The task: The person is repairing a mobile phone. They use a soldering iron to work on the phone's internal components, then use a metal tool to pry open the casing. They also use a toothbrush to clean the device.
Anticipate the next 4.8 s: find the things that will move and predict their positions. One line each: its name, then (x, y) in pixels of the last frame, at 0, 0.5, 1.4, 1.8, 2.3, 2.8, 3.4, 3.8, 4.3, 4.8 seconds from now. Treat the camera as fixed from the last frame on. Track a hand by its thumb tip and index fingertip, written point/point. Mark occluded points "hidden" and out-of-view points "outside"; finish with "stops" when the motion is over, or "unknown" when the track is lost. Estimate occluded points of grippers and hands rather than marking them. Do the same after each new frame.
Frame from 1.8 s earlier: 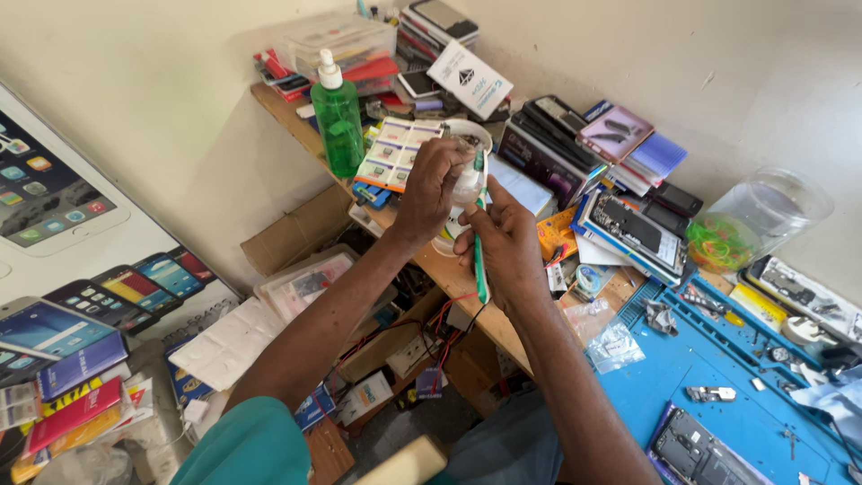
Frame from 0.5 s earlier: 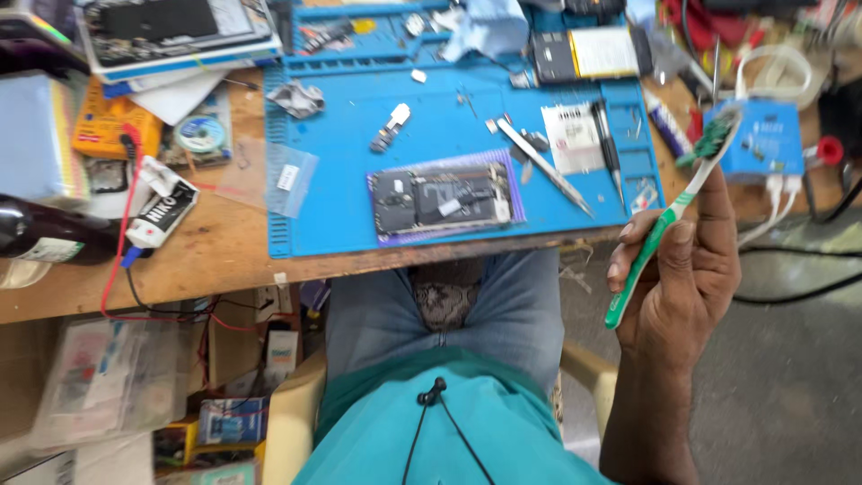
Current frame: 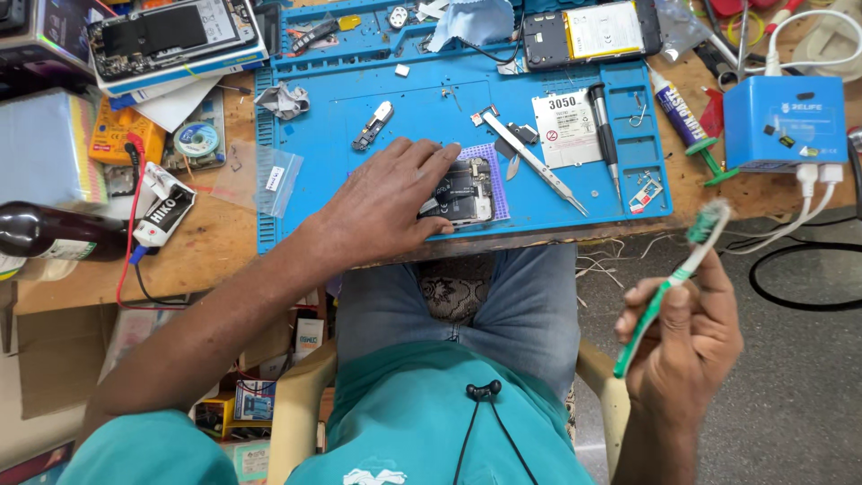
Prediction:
green and white toothbrush: (669, 287) (624, 264) (504, 180) (513, 179) (528, 168) (486, 195) (479, 195) (530, 178) (516, 190) (479, 180)
opened black phone with black battery: (438, 195) (427, 199) (428, 184) (432, 179) (434, 179) (439, 176) (438, 172) (435, 172) (430, 175) (432, 165)
left hand: (434, 235)/(438, 152) (454, 225)/(448, 163) (446, 185)/(454, 143) (449, 185)/(455, 142) (451, 186)/(458, 146) (453, 182)/(459, 145) (453, 179)/(457, 140) (453, 179)/(461, 137) (454, 190)/(462, 154) (459, 178)/(460, 134)
right hand: (673, 285)/(688, 245) (620, 265)/(636, 222) (520, 206)/(505, 156) (514, 213)/(504, 160) (505, 214)/(492, 159) (496, 221)/(489, 172) (519, 214)/(505, 162) (531, 194)/(533, 147) (528, 194)/(509, 157) (527, 179)/(510, 137)

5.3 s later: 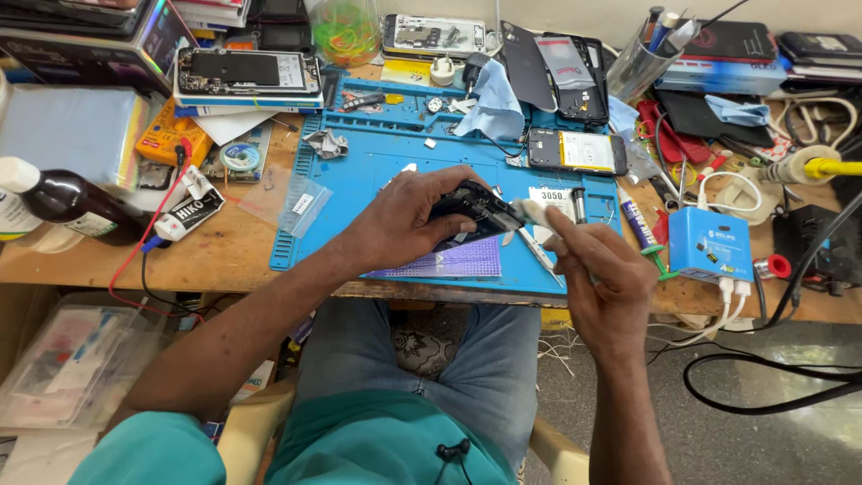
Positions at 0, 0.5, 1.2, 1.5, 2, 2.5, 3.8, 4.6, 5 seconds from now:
green and white toothbrush: (551, 222) (538, 233) (531, 232) (628, 224) (642, 241) stops
opened black phone with black battery: (465, 217) (458, 225) (462, 240) (405, 209) (435, 206) (463, 241) (460, 248) stops
long metal tweezers: (536, 251) (536, 251) (536, 251) (536, 251) (539, 232) (744, 277) (676, 279) (670, 302) (663, 288)
left hand: (474, 228)/(483, 196) (474, 238)/(482, 207) (479, 238)/(492, 191) (433, 218)/(446, 179) (457, 216)/(469, 188) (459, 244)/(482, 221) (460, 250)/(482, 232) stops
right hand: (560, 248)/(555, 212) (547, 247)/(534, 208) (553, 263)/(539, 223) (623, 243)/(619, 206) (552, 258)/(553, 241) (587, 271)/(620, 258) (538, 253)/(571, 239) (528, 265)/(566, 258) (531, 265)/(563, 259)

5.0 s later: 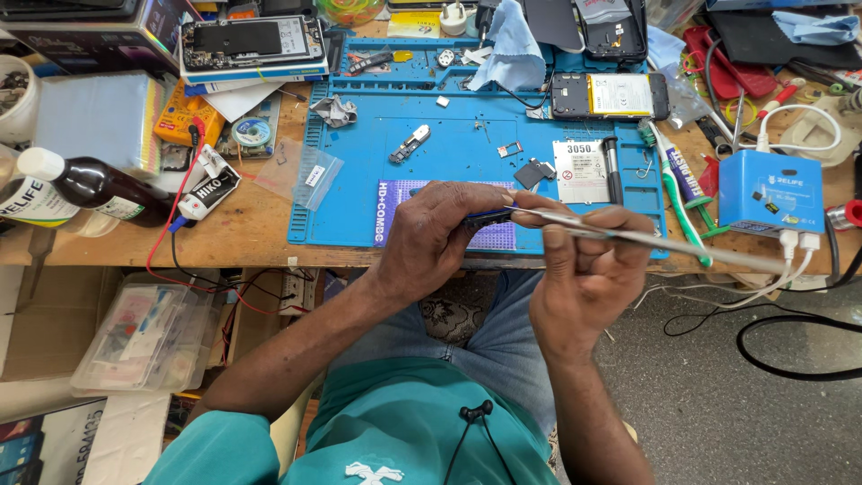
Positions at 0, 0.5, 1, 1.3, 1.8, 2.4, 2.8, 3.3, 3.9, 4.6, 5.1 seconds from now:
green and white toothbrush: (675, 194) (675, 194) (675, 194) (675, 194) (675, 194) (675, 194) (675, 194) (675, 194) (675, 194) (664, 164) (650, 160)
opened black phone with black battery: (478, 218) (478, 217) (477, 218) (476, 223) (476, 227) (478, 218) (481, 221) (478, 218) (486, 214) (434, 242) (452, 177)
long metal tweezers: (646, 240) (649, 254) (650, 253) (648, 242) (646, 196) (669, 244) (654, 267) (653, 250) (644, 222) (559, 186) (559, 186)
left hand: (475, 218)/(502, 195) (480, 220)/(503, 196) (482, 220)/(504, 199) (481, 223)/(504, 201) (476, 228)/(508, 210) (484, 225)/(503, 201) (484, 223)/(506, 201) (483, 222)/(505, 197) (485, 220)/(509, 196) (431, 248)/(466, 224) (453, 184)/(467, 151)
right hand: (550, 226)/(586, 218) (545, 228)/(585, 221) (546, 227)/(584, 222) (544, 226)/(580, 221) (559, 219)/(591, 198) (562, 226)/(601, 220) (547, 234)/(590, 225) (545, 230)/(581, 217) (594, 217)/(623, 213) (637, 191)/(655, 178) (643, 199)/(642, 181)

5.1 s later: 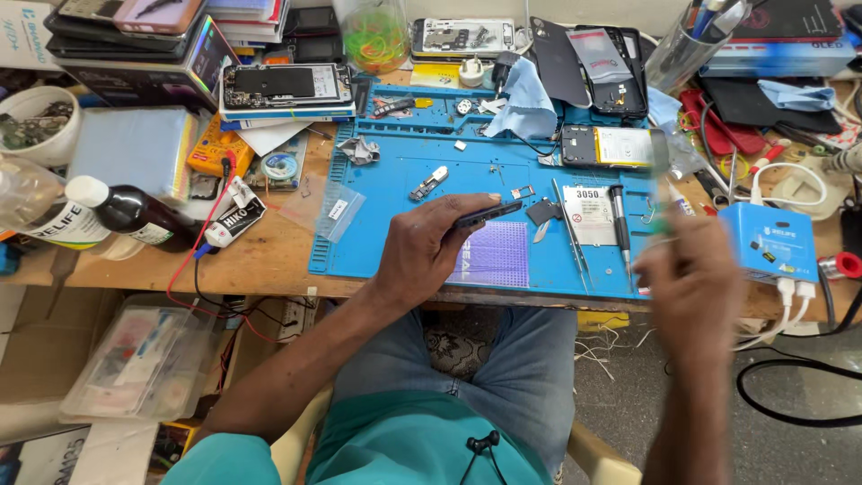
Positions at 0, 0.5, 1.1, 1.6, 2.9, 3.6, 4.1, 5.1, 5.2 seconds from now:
green and white toothbrush: (660, 209) (517, 258) (645, 234) (660, 243) stops
opened black phone with black battery: (475, 217) (481, 215) (458, 201) (458, 251) (465, 246) stops
small black and silver phone speaker module: (428, 185) (428, 185) (428, 185) (428, 185) (428, 185) (435, 175) (471, 167) (521, 246) (522, 246)
left hand: (477, 223)/(493, 195) (484, 221)/(493, 192) (471, 213)/(474, 168) (488, 257)/(505, 215) (353, 172)/(346, 164) (425, 175)/(416, 175) (459, 164)/(461, 159) (483, 285)/(499, 232) (483, 286)/(498, 233)
right hand: (653, 244)/(652, 227) (555, 261)/(548, 233) (654, 249)/(664, 219) (586, 295)/(594, 272) (536, 260)/(545, 242) (530, 256)/(541, 235) (553, 225)/(554, 204) (522, 256)/(523, 214) (522, 258)/(523, 216)

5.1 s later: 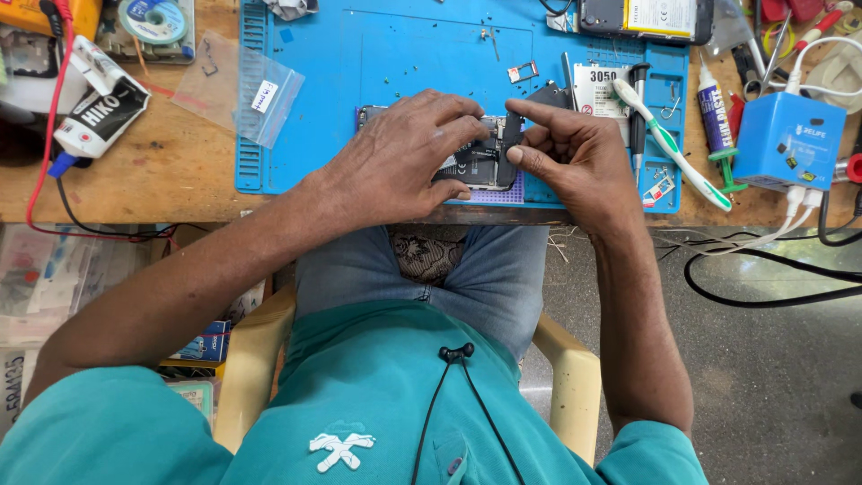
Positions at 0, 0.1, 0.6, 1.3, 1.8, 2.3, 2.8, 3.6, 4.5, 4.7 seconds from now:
green and white toothbrush: (669, 144) (669, 144) (669, 144) (669, 144) (669, 144) (669, 143) (664, 117) (683, 108) (655, 77) (655, 77)
opened black phone with black battery: (442, 151) (442, 151) (440, 152) (447, 146) (434, 158) (424, 152) stops
black and silver precision screwdriver: (637, 124) (637, 124) (637, 124) (637, 124) (637, 124) (637, 124) (637, 124) (681, 89) (707, 76) (716, 101)
small black and silver phone speaker module: (509, 148) (509, 148) (504, 152) (516, 145) (506, 153) (488, 157) (496, 155) stops
left hand: (461, 197)/(484, 130) (461, 197)/(482, 130) (462, 196)/(489, 129) (483, 188)/(503, 96) (505, 130)/(503, 120) (472, 132)/(486, 120) (462, 209)/(480, 169) (475, 215)/(491, 171) (465, 191)/(490, 146) (462, 133)/(470, 98)
right hand: (508, 160)/(512, 104) (507, 162)/(512, 105) (504, 165)/(506, 117) (509, 164)/(510, 151) (502, 174)/(506, 153) (689, 145)/(701, 127) (650, 124)/(672, 99) (697, 118)/(698, 73) (703, 86)/(729, 34) (705, 109)/(736, 66)

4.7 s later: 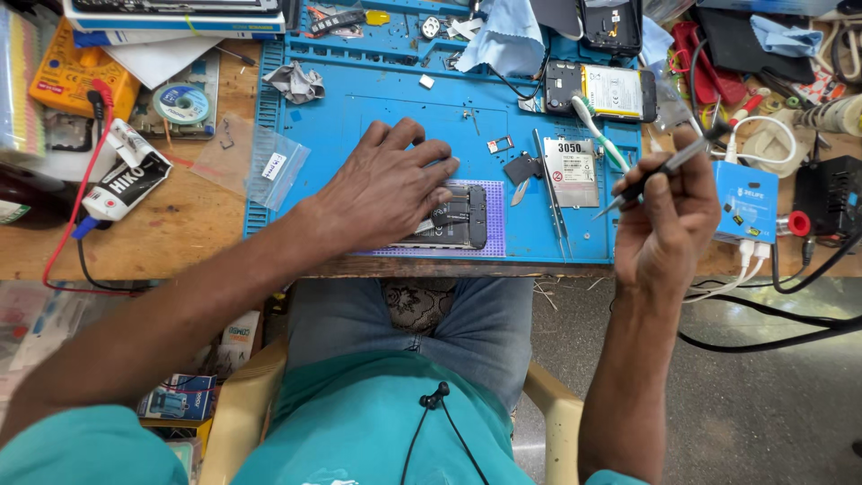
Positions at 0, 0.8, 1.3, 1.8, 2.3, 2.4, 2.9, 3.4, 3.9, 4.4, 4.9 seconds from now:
black and silver precision screwdriver: (660, 172) (656, 206) (649, 206) (646, 205) (645, 194) (570, 157) (440, 111) (553, 188) (551, 201) stops
left hand: (447, 196)/(453, 167) (425, 38)/(418, 53) (424, 17)/(424, 48) (400, 24)/(393, 34) (373, 170)/(366, 122) (376, 224)/(356, 151) (379, 252)/(346, 163) (430, 292)/(436, 218) (454, 298)/(474, 238) stops
right hand: (655, 177)/(676, 143) (624, 207)/(654, 182) (617, 208)/(644, 183) (616, 208)/(643, 184) (653, 190)/(689, 168) (567, 158)/(632, 126) (451, 121)/(492, 75) (558, 178)/(627, 155) (551, 195)/(618, 176) (546, 198)/(613, 177) (547, 202)/(621, 183)

